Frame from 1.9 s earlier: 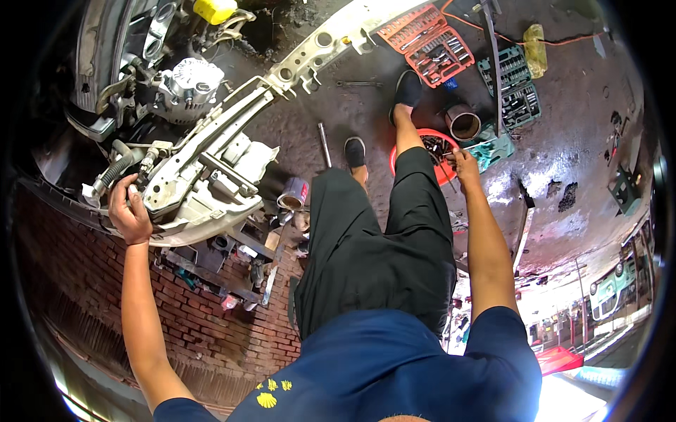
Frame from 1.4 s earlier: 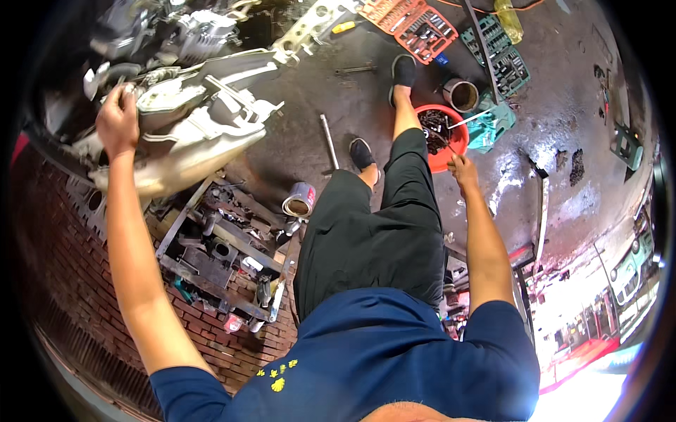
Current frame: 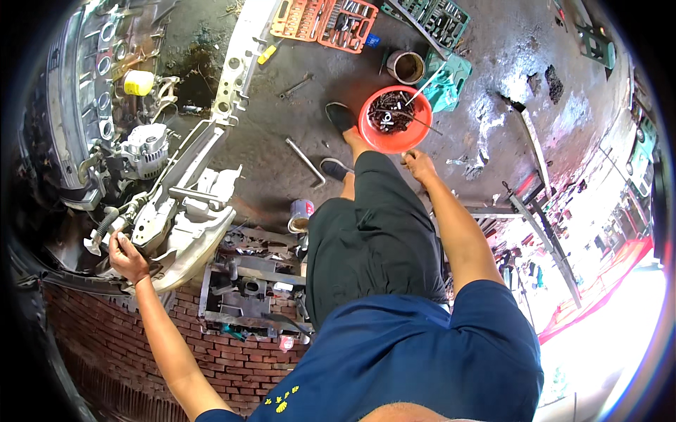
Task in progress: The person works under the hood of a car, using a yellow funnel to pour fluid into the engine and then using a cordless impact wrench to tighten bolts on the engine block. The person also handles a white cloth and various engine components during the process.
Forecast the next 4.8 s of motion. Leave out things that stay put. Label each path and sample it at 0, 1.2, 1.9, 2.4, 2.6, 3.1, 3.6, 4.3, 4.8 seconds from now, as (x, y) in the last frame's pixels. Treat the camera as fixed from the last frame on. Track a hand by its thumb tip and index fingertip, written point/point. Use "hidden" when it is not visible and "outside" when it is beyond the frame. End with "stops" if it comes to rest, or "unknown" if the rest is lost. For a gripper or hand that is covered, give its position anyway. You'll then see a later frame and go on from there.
blue and black cordless impact wrench: hidden hidden (252, 319) (252, 319) (252, 319) (253, 323) (241, 300) (265, 336) (321, 340)
left hand: (119, 235)/(119, 229) (332, 310)/(325, 304) (401, 280)/(408, 276) (358, 288)/(362, 284) (353, 294)/(355, 290) (266, 338)/(268, 337) (251, 319)/(255, 317) (304, 359)/(289, 359) (308, 336)/(300, 331)
right hand: (402, 153)/(402, 156) (426, 147)/(427, 146) (274, 281)/(269, 263) (379, 201)/(384, 186) (390, 196)/(396, 185) (363, 248)/(368, 237) (375, 282)/(382, 270) (289, 358)/(277, 350) (322, 346)/(313, 343)

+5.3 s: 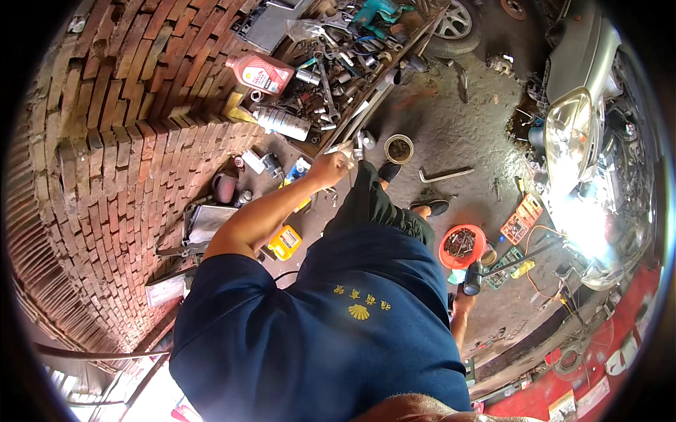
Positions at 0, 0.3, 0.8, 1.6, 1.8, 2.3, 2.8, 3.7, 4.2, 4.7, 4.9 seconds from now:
blue and black cordless impact wrench: (473, 277) (469, 294) (462, 287) (423, 277) (432, 274) (437, 267) (445, 241) (477, 238) (473, 233) (479, 232) (504, 223)
left hand: (355, 165)/(352, 159) (322, 133)/(322, 126) (335, 124)/(332, 120) (522, 207)/(518, 201) (539, 220)/(535, 213) (553, 230)/(551, 221) (547, 238)/(546, 234) (550, 202)/(547, 197) (544, 203)/(540, 197) (538, 228)/(535, 222) (535, 245)/(530, 238)
right hand: (464, 284)/(469, 284) (455, 295)/(455, 297) (459, 295)/(462, 294) (429, 292)/(427, 290) (441, 283)/(440, 282) (447, 282)/(446, 285) (461, 252)/(459, 255) (490, 255)/(485, 258) (483, 256)/(479, 256) (490, 255)/(487, 256) (512, 252)/(510, 253)

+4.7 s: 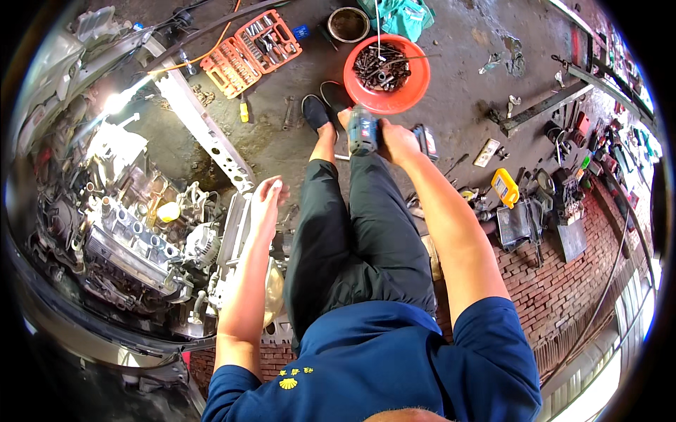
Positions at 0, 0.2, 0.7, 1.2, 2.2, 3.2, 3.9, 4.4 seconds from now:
blue and black cordless impact wrench: (365, 132) (323, 140) (286, 141) (266, 119) (270, 114) (272, 192) (222, 256) (221, 206)
chrome socket: hidden hidden hidden hidden (401, 74) (253, 169) (196, 247) (194, 205)
left hand: (279, 183)/(280, 179) (289, 160)/(292, 155) (290, 141)/(281, 136) (269, 119)/(257, 117) (274, 118)/(263, 113) (292, 207)/(258, 185) (232, 268)/(219, 254) (222, 314)/(212, 310)
right hand: (382, 142)/(382, 128) (341, 144)/(340, 129) (336, 137)/(327, 111) (374, 81)/(378, 77) (396, 73)/(404, 75) (256, 167)/(255, 157) (244, 238)/(202, 235) (228, 193)/(198, 196)

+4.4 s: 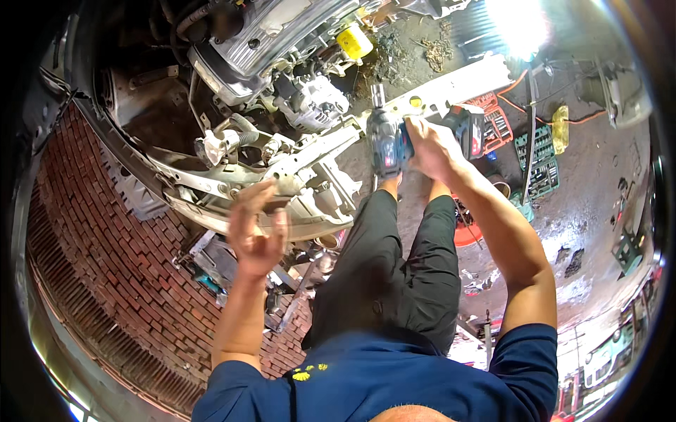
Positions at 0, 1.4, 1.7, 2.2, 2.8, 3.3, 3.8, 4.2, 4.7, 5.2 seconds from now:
blue and black cordless impact wrench: (391, 142) (360, 100) (359, 100) (356, 100) stops
chrome socket: (378, 95) (329, 78) (328, 77) (327, 78) hidden hidden hidden hidden hidden hidden
left hand: (273, 210)/(271, 188) (213, 209)/(186, 189) stops
right hand: (412, 155)/(403, 112) (372, 99)/(359, 84) (370, 96)/(363, 89) (370, 93)/(359, 84) (368, 92)/(364, 86) (367, 90)/(362, 85) (369, 92)/(366, 90) (368, 91)/(363, 88) (369, 91)/(365, 89) (371, 91)/(369, 91)

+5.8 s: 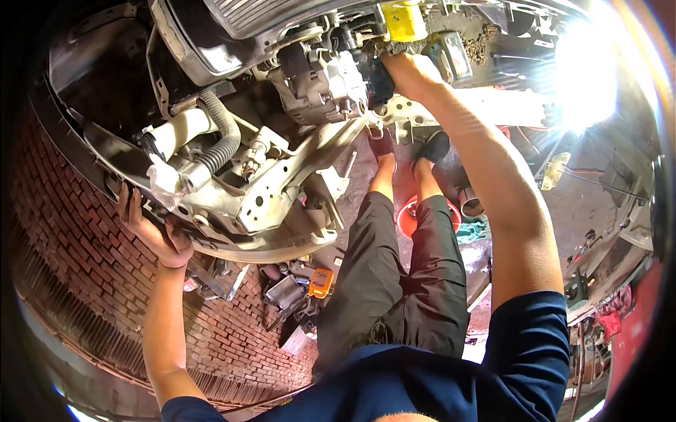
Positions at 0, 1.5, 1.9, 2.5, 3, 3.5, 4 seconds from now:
blue and black cordless impact wrench: (378, 77) (402, 69) (402, 69) (396, 71) (396, 74) (404, 71) (401, 72)
left hand: (170, 220)/(136, 189) (173, 228)/(134, 196) (168, 225)/(135, 193) (173, 230)/(132, 200) (174, 230)/(135, 198) (167, 232)/(126, 210) (172, 228)/(136, 196)
right hand: (388, 72)/(384, 65) (411, 77)/(414, 58) (420, 79)/(419, 60) (416, 78)/(415, 61) (415, 86)/(416, 68) (427, 75)/(422, 60) (431, 77)/(425, 60)

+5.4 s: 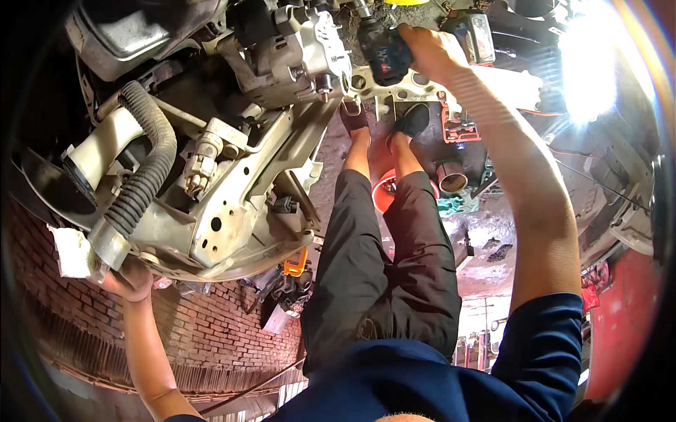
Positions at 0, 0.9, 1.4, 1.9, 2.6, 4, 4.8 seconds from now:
blue and black cordless impact wrench: (386, 51) (360, 40) (359, 37) (359, 38) (376, 52) (409, 39) (411, 36)
left hand: (105, 260)/(81, 240) (141, 254)/(96, 239) (140, 250)/(90, 238) (131, 250)/(85, 237) (123, 258)/(75, 232) (129, 252)/(95, 225) (128, 259)/(87, 234)
right hand: (407, 54)/(405, 36) (377, 40)/(376, 31) (379, 38)/(375, 35) (379, 37)/(375, 35) (393, 52)/(389, 37) (419, 43)/(419, 28) (419, 33)/(426, 26)

